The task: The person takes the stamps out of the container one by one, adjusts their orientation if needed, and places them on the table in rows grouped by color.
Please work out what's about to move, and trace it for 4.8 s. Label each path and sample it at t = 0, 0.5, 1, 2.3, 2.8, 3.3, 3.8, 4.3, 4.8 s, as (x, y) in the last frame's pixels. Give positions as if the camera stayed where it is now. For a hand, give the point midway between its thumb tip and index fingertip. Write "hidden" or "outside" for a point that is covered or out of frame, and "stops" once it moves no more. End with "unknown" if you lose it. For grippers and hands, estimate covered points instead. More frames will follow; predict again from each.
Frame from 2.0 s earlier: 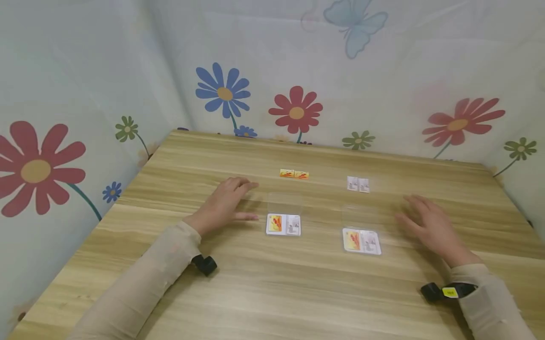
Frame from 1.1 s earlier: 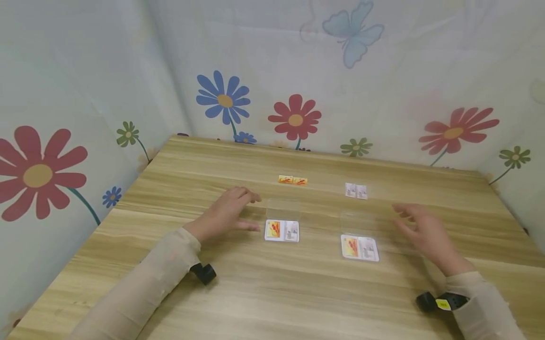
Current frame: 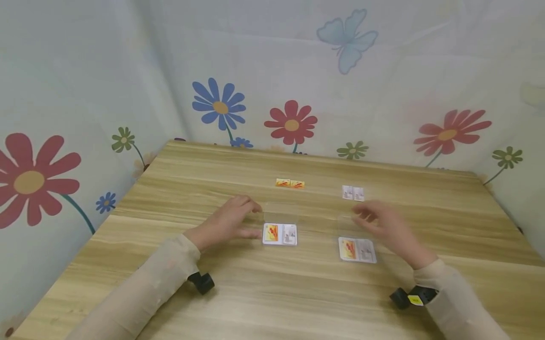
left hand: (257, 222) (258, 226) (259, 230) stops
right hand: (345, 214) (330, 217) (315, 219) (285, 224) (278, 223) (270, 225) (268, 228) stops

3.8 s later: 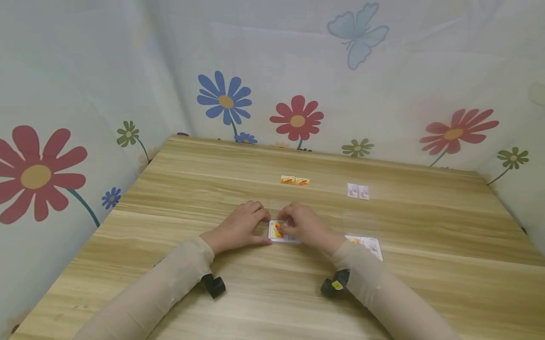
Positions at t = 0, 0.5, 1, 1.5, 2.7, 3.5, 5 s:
yellow and red stamp: (278, 230) (278, 230) (278, 229) (279, 230) (283, 222) (286, 208) (304, 182)
right hand: (274, 224) (272, 226) (273, 225) (274, 224) (277, 214) (286, 201) (305, 180)

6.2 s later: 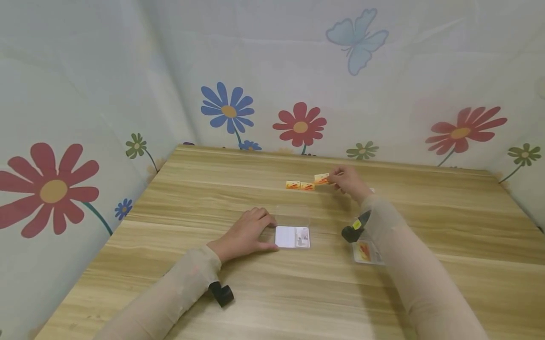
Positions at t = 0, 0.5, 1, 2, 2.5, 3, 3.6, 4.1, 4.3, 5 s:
right hand: (323, 178) (323, 183) (324, 187) (326, 188) (324, 179) (326, 175) (326, 178) (324, 182) (322, 188) (310, 204)

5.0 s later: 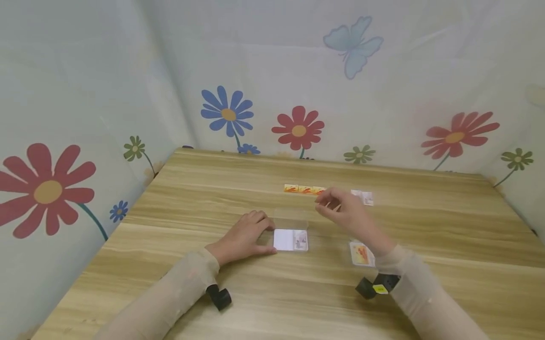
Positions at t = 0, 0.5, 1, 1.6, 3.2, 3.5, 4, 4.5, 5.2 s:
right hand: (310, 205) (303, 215) (299, 223) (297, 229) (295, 231) (295, 231) (296, 230) (296, 228) (299, 224)

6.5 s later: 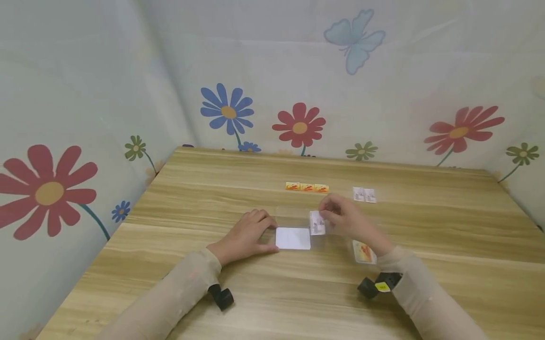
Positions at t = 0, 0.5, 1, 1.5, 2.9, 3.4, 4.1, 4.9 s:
pale pink and white stamp: (318, 223) (326, 213) (335, 201) (345, 194) (367, 177) (374, 176) (381, 181) (384, 188)
right hand: (313, 212) (321, 203) (330, 191) (340, 185) (362, 168) (368, 167) (375, 172) (378, 180)

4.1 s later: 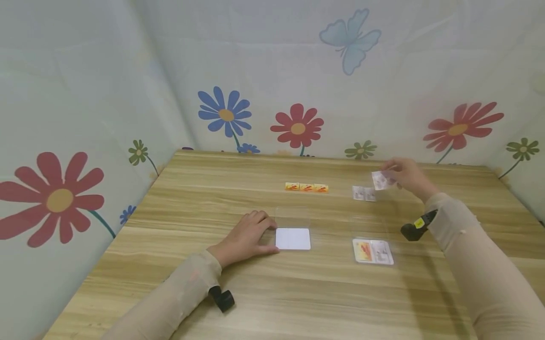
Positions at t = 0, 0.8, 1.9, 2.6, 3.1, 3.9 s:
pale pink and white stamp: (380, 180) (383, 188) (382, 193) stops
left hand: (273, 238) (273, 237) (273, 237) (273, 237) (273, 237) (277, 225)
right hand: (374, 171) (377, 179) (375, 185) (377, 187) (382, 185) (387, 184)

